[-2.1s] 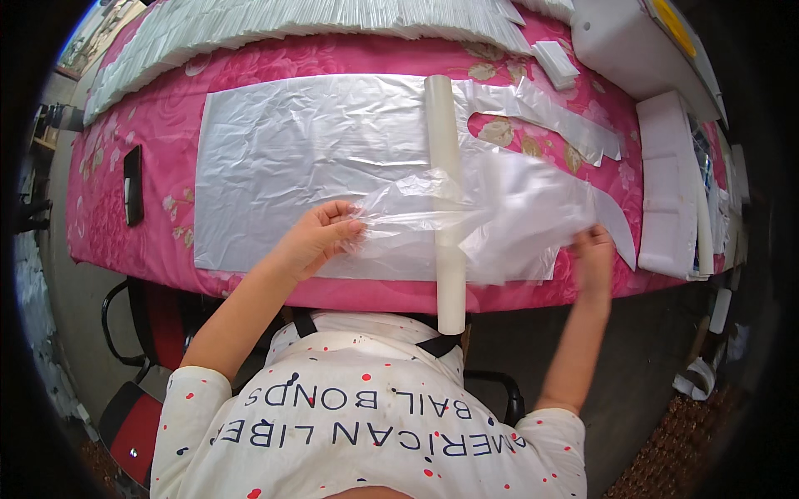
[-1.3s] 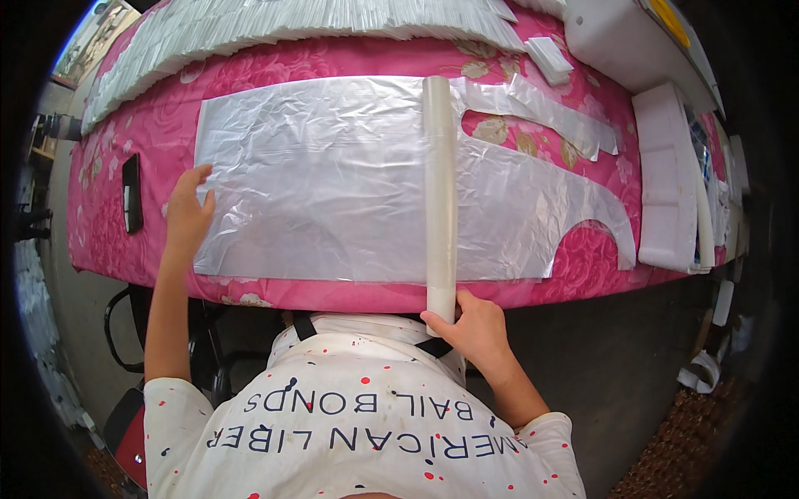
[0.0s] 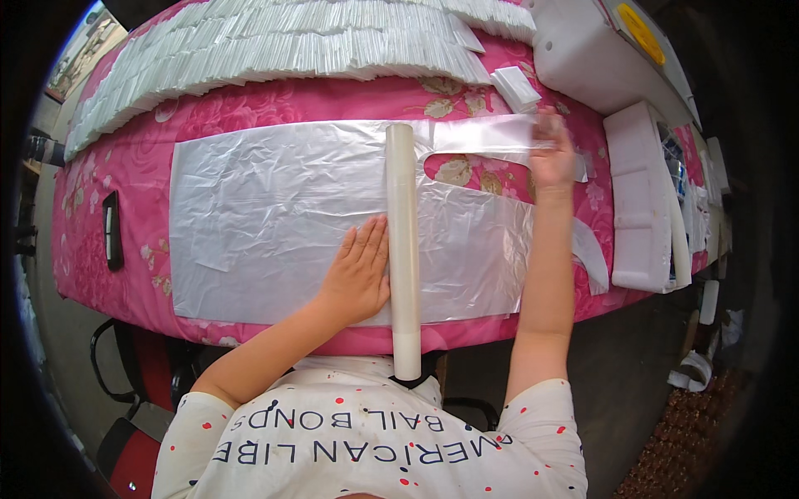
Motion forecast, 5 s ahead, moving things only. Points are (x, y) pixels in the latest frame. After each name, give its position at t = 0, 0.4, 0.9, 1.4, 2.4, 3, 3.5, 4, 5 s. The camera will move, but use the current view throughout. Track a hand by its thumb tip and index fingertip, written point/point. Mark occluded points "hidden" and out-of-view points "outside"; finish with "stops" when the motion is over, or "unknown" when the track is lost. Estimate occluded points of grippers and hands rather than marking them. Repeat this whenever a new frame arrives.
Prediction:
translucent white plastic rolling tube: (403, 249) (403, 249) (403, 249) (403, 251) (218, 251) (174, 255) (259, 250) (279, 291) (321, 297)
thin white plastic apron: (368, 210) (365, 210) (338, 211) (338, 211) (236, 232) (199, 226) (278, 223) (292, 267) (360, 209)
left hand: (384, 278)/(384, 229) (387, 275)/(385, 229) (397, 275)/(396, 228) (356, 163)/(366, 154) (174, 313)/(177, 296) (168, 357)/(216, 315) (253, 315)/(270, 312) (253, 359)/(279, 355) (269, 329)/(269, 297)
right hand: (564, 123)/(557, 114) (571, 95)/(567, 66) (197, 248)/(196, 211) (410, 276)/(408, 237) (228, 270)/(212, 245) (153, 211)/(162, 187) (243, 207)/(263, 195) (324, 169)/(323, 172) (393, 116)/(394, 114)

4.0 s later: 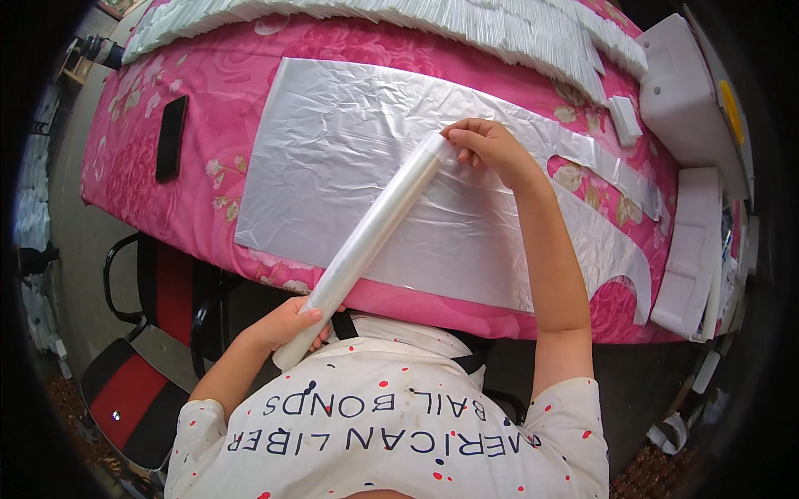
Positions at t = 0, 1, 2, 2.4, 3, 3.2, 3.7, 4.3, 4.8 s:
translucent white plastic rolling tube: (366, 245) (417, 260) (471, 203) (490, 216) (480, 123) (477, 130) stops
thin white plastic apron: (381, 222) (450, 182) (429, 200) (428, 215) (426, 206) (425, 213) (426, 215) (438, 181) (438, 177)
left hand: (323, 312)/(342, 312) (349, 283)/(355, 248) (417, 329)/(436, 278) (401, 320)/(431, 271) (389, 316)/(421, 293) (383, 314)/(409, 300) (385, 276)/(413, 243) (416, 234)/(424, 185) (415, 232)/(431, 187)
right hand: (453, 133)/(445, 136) (519, 105)/(517, 103) (484, 221)/(482, 187) (509, 238)/(507, 206) (486, 134)/(475, 102) (470, 201)/(445, 173) (438, 261)/(425, 239) (442, 207)/(444, 222) (452, 212)/(447, 183)

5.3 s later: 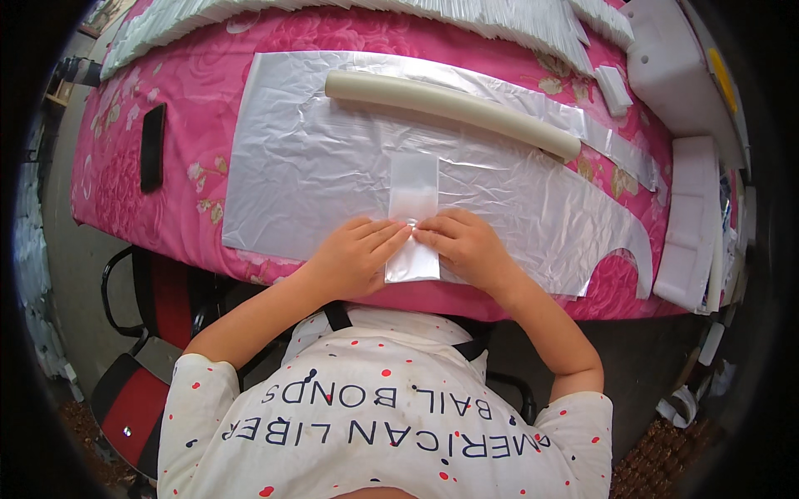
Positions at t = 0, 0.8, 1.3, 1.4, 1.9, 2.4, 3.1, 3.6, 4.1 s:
translucent white plastic rolling tube: (457, 106) (457, 106) (457, 106) (457, 106) (457, 106) (457, 106) (457, 106) (442, 169) (493, 208)
thin white plastic apron: (413, 215) (422, 190) (431, 188) (427, 188) (401, 220) (373, 256) (622, 92) stops
left hand: (385, 261)/(410, 228) (413, 217)/(418, 165) (441, 233)/(419, 157) (439, 236)/(416, 157) (319, 292)/(322, 282) (347, 308)/(348, 281) (356, 281)/(361, 255) (434, 248)/(437, 187) (491, 299)/(513, 244)
right hand: (435, 243)/(423, 230) (429, 190)/(438, 211) (431, 189)/(441, 206) (433, 192)/(445, 199) (347, 231)/(354, 181) (412, 237)/(410, 233) (609, 92)/(621, 82) (484, 228)/(487, 201) (631, 257)/(638, 244)

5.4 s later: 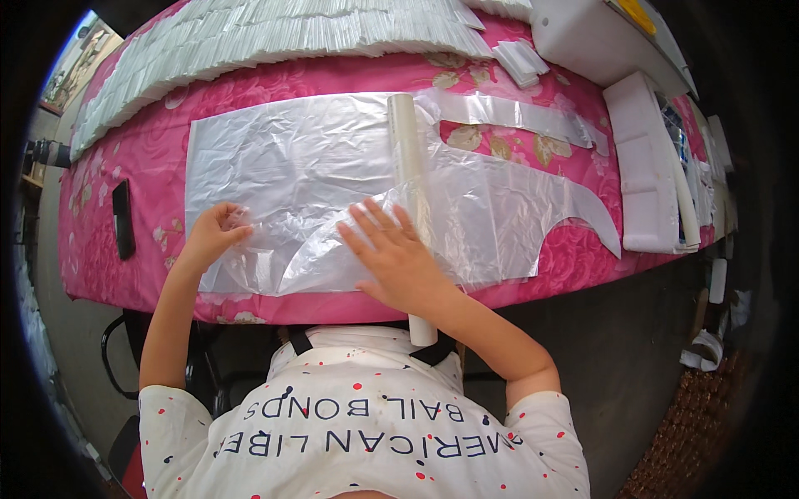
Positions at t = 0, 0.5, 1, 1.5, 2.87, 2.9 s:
left hand: (245, 230)/(244, 216) (248, 229)/(245, 213) (244, 228)/(242, 213) (348, 231)/(358, 194) (402, 235)/(400, 192) (404, 235)/(401, 192)
right hand: (368, 267)/(354, 229) (458, 246)/(454, 237) (655, 242)/(663, 243) (403, 325)/(431, 326) (594, 107)/(590, 98) (608, 113)/(603, 101)

